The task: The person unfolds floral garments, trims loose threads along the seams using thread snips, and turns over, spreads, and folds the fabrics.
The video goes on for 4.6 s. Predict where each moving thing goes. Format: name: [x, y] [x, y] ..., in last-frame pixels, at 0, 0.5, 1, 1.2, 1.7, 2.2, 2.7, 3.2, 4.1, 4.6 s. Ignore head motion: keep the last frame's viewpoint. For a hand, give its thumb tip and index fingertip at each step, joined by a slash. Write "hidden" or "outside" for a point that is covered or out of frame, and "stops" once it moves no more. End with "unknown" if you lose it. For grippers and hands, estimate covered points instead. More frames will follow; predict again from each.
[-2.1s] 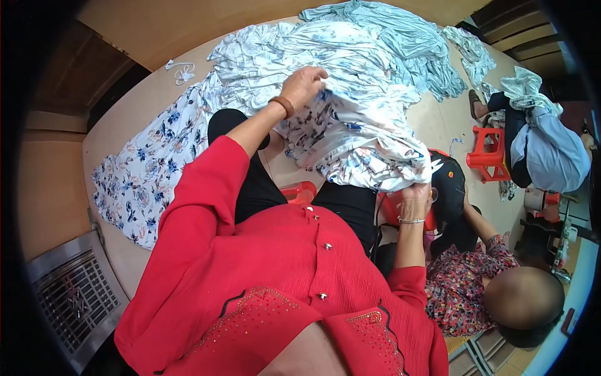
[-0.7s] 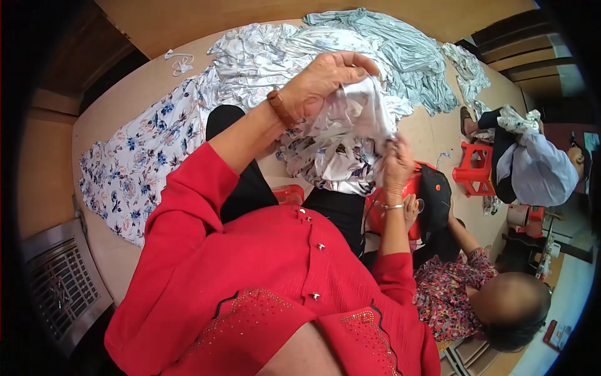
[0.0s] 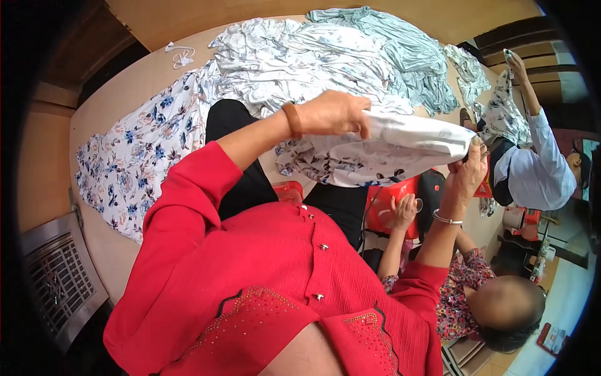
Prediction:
white floral dress: [366, 150] [374, 152] [359, 154] [358, 153] [336, 143] [336, 139] [347, 141] [351, 142] [355, 145] [351, 159]
metal thread snips: [479, 148] [489, 148] [477, 145] [468, 145] [423, 151] [373, 158] [382, 168] [376, 170] [365, 179] [401, 162]
left hand: [359, 131]/[368, 136] [334, 143]/[342, 146] [333, 162]/[335, 155] [328, 154]/[329, 150] [316, 170]/[325, 165] [329, 170]/[335, 163] [356, 175]/[353, 181] [357, 168]/[356, 174] [356, 168]/[354, 172] [363, 151]/[363, 154]
right hand: [475, 138]/[472, 142] [486, 140]/[481, 143] [477, 136]/[476, 136] [469, 139]/[467, 140] [363, 163]/[367, 148] [355, 172]/[356, 165] [367, 179]/[366, 178] [372, 174]/[374, 166] [366, 184]/[374, 174] [392, 159]/[395, 154]

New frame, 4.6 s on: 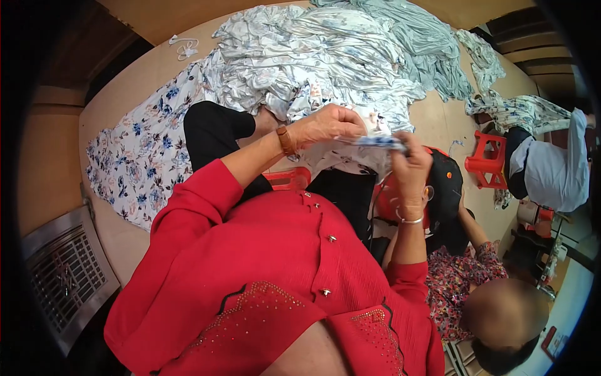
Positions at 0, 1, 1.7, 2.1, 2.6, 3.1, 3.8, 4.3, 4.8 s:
white floral dress: [347, 143] [367, 147] [348, 143] [360, 151] [364, 146] [365, 149] [381, 151] [353, 141] [350, 143]
metal thread snips: [403, 147] [463, 153] [422, 171] [467, 188] [474, 196] [471, 202] hidden hidden [457, 192]
left hand: [360, 135]/[361, 138] [330, 159]/[329, 158] [358, 184]/[359, 176] [326, 193]/[330, 189] [333, 145]/[339, 137] [334, 142]/[336, 137] [360, 171]/[365, 169] [347, 191]/[351, 173] [325, 171]/[328, 168]
right hand: [392, 143]/[395, 137] [444, 149]/[445, 146] [402, 170]/[404, 164] [447, 182]/[454, 175] [456, 191]/[460, 185] [453, 201]/[454, 192] [357, 190]/[369, 156] [415, 174]/[421, 163] [425, 180]/[436, 171]

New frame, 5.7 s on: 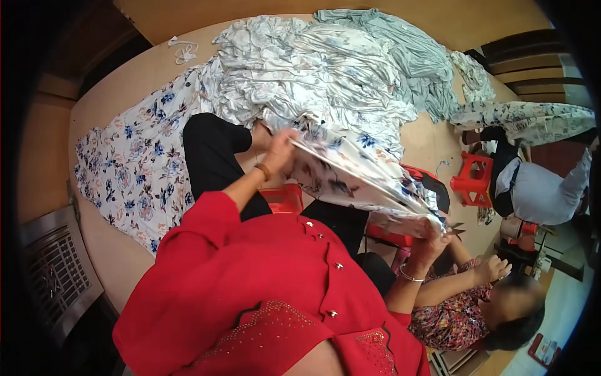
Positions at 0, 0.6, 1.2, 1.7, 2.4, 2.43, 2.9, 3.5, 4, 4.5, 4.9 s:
white floral dress: [352, 169] [337, 161] [368, 179] [293, 150] [296, 169] [298, 168] [297, 168] [262, 161] [262, 173] [286, 162] outside
metal thread snips: [453, 229] [463, 231] [474, 232] [465, 223] [443, 227] [444, 228] [440, 224] [395, 233] [374, 233] [470, 210] [530, 189]
left hand: [294, 143]/[298, 138] [376, 209]/[380, 200] [319, 185]/[319, 181] [156, 116]/[161, 117] [230, 154]/[225, 145] [233, 153]/[228, 143] [225, 141]/[235, 140] [93, 138]/[98, 128] [137, 155]/[140, 150] [186, 143]/[191, 129] unknown
right hand: [431, 223]/[434, 216] [367, 213]/[377, 193] [456, 223]/[458, 206] [448, 217]/[444, 197] [422, 215]/[423, 205] [422, 214]/[423, 205] [415, 212]/[419, 204] [372, 234]/[375, 230] [357, 237]/[359, 228] [406, 200]/[406, 195] unknown

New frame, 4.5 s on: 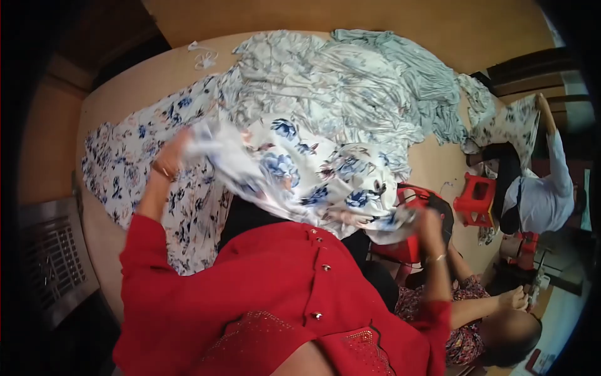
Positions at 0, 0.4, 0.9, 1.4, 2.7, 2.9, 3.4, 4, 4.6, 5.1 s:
white floral dress: [310, 174] [342, 18] [233, 73] [292, 159] [305, 156] [304, 155] [308, 157] [308, 156] [308, 163] [293, 165]
metal thread snips: [475, 223] [530, 203] [572, 181] hidden [372, 208] [369, 207] [375, 212] hidden hidden hidden

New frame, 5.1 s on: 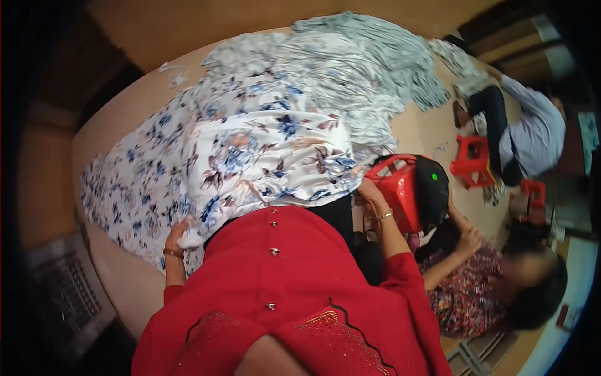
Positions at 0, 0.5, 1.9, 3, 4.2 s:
white floral dress: [263, 150] [245, 154] hidden [163, 196] [145, 172]
left hand: [185, 222]/[190, 218] [172, 236]/[178, 221] unknown
right hand: [349, 173]/[352, 186] [375, 156]/[370, 153] unknown

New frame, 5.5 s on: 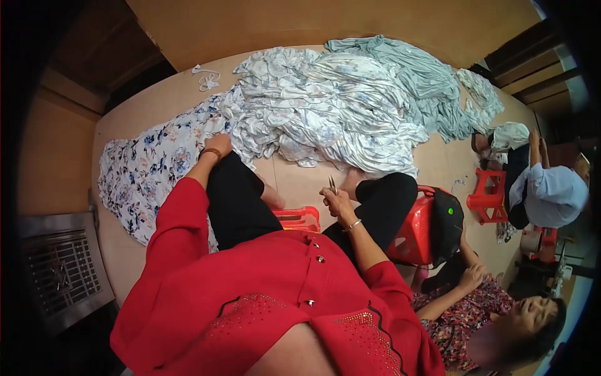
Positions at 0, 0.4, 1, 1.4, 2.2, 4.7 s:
metal thread snips: [332, 187] [351, 143] [330, 133] [336, 127] [358, 119] hidden
inside-out white floral dress: hidden [301, 120] [306, 115] [304, 104] [306, 123] [406, 58]
left hand: [228, 144]/[226, 144] [274, 141]/[271, 143] [287, 113]/[286, 113] [298, 116]/[298, 119] [280, 155]/[280, 139] outside
right hand: [324, 188]/[322, 194] [345, 143]/[348, 146] [327, 134]/[328, 135] [330, 131]/[331, 131] [353, 125]/[346, 121] [563, 107]/[552, 105]

